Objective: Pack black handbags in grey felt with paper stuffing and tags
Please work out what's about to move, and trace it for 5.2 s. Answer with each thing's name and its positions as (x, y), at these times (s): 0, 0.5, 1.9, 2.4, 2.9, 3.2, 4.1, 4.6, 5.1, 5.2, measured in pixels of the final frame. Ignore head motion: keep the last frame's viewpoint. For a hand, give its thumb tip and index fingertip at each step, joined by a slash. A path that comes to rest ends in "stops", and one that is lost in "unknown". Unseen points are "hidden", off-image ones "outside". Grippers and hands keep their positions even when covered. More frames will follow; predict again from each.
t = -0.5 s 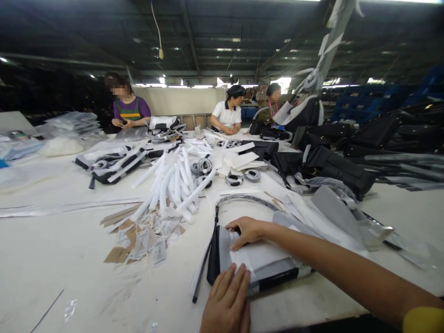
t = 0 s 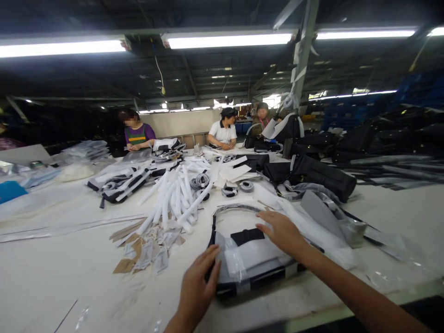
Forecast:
black handbag wrapped in grey felt: (255, 259) (253, 256) hidden (259, 246) (254, 309) (249, 310) (259, 286) (257, 289) (262, 279) (257, 274)
rolled strap in plastic: (230, 191) (230, 191) (233, 192) (307, 190) (246, 220) (242, 208) (248, 213) (245, 208) (233, 205) (226, 200)
left hand: (219, 262)/(221, 249) (199, 227)/(201, 220) unknown
right hand: (258, 226)/(255, 218) (284, 228)/(286, 212) (230, 189)/(232, 189) (326, 191)/(325, 197) (262, 222)/(261, 226) (253, 210)/(252, 213) (276, 222)/(262, 216) (259, 226)/(260, 214) (283, 205)/(273, 203) (292, 213)/(287, 213)

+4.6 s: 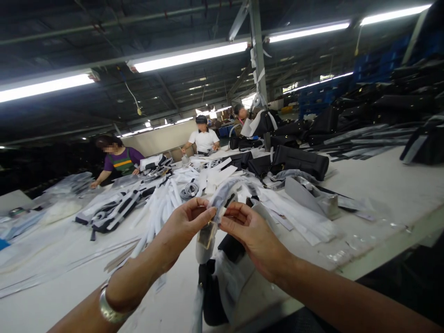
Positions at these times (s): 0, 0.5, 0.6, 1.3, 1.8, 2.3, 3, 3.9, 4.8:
black handbag wrapped in grey felt: (225, 273) (232, 264) (227, 260) (207, 260) (204, 269) (205, 285) (196, 286) (199, 277) (218, 288)
rolled strap in plastic: (222, 205) (212, 206) (205, 203) (194, 208) (193, 206) (205, 211) (202, 206) stops
white and brown paper strip: hidden hidden (277, 214) (267, 208) (251, 204) (208, 212) (183, 210) (193, 218) (195, 220)
left hand: (219, 207)/(214, 210) (207, 205)/(204, 194) (198, 201)/(195, 191) (189, 209)/(184, 202) (189, 210)/(185, 203) (202, 214)/(196, 206) (199, 213)/(189, 197) (196, 218)/(191, 208) (195, 230)/(187, 207)
right hand: (220, 217)/(226, 207) (250, 195)/(246, 195) (268, 200)/(266, 201) (274, 223)/(277, 218) (260, 210)/(260, 216) (205, 218)/(204, 220) (200, 210)/(198, 218) (198, 214)/(196, 215) (199, 217)/(200, 225)

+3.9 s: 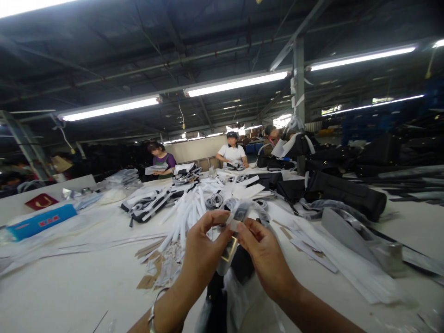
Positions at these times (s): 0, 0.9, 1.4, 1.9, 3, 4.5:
black handbag wrapped in grey felt: (234, 282) (251, 299) (238, 291) (250, 272) (248, 273) (245, 279)
rolled strap in plastic: (239, 213) (236, 215) (235, 216) (230, 220) (242, 218) (243, 217)
white and brown paper strip: (232, 225) (230, 227) (229, 229) (227, 233) (236, 230) (238, 229)
left hand: (235, 226)/(230, 216) (232, 237)/(226, 214) (239, 228)/(233, 220) stops
right hand: (238, 223)/(233, 224) (239, 225)/(236, 234) (243, 231)/(238, 231) (367, 223)/(371, 226) (327, 249)/(325, 257) (260, 232)/(265, 208)

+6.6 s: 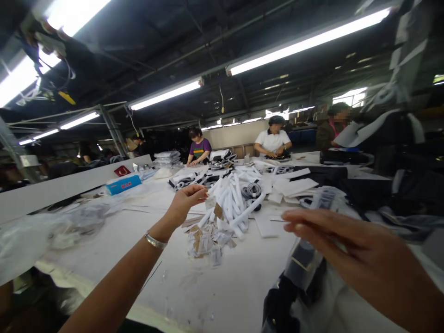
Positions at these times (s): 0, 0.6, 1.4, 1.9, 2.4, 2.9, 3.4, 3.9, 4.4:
paper hang tags on a string: (218, 211) (265, 198) (285, 218) (328, 258) outside outside outside outside (293, 326)
left hand: (208, 189)/(207, 190) (253, 170)/(249, 173) (269, 161)/(273, 147) (331, 173)/(347, 163) (288, 262)/(295, 256) (300, 293)/(299, 280) (269, 263)/(268, 271) (271, 285)/(277, 270) (273, 291)/(279, 273)
right hand: (302, 232)/(302, 213) (268, 192)/(264, 196) (304, 207)/(286, 198) (340, 222)/(309, 192) (384, 314)/(371, 324) (302, 272)/(302, 291) (322, 296)/(311, 289) outside/(320, 319) (314, 332)/(295, 316)

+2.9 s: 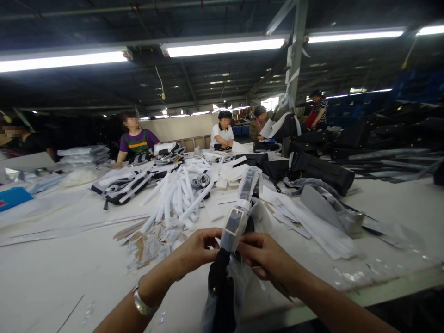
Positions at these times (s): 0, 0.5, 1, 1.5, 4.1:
black handbag wrapped in grey felt: (232, 273) (232, 273) (232, 273) (232, 273) (58, 243)
paper hang tags on a string: (281, 288) (273, 295) (231, 303) (223, 290) (54, 250)
left hand: (233, 257)/(234, 247) (209, 243)/(209, 251) (209, 262)/(216, 246) (207, 267)/(216, 248) (73, 246)/(68, 252)
right hand: (234, 240)/(236, 254) (246, 252)/(242, 250) (252, 292)/(244, 271) (240, 283)/(225, 279) unknown

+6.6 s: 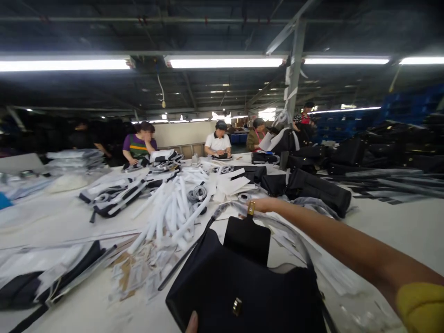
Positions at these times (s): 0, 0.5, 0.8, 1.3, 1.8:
black handbag with gold clasp: hidden (243, 271) (245, 280) (243, 298) (243, 298)

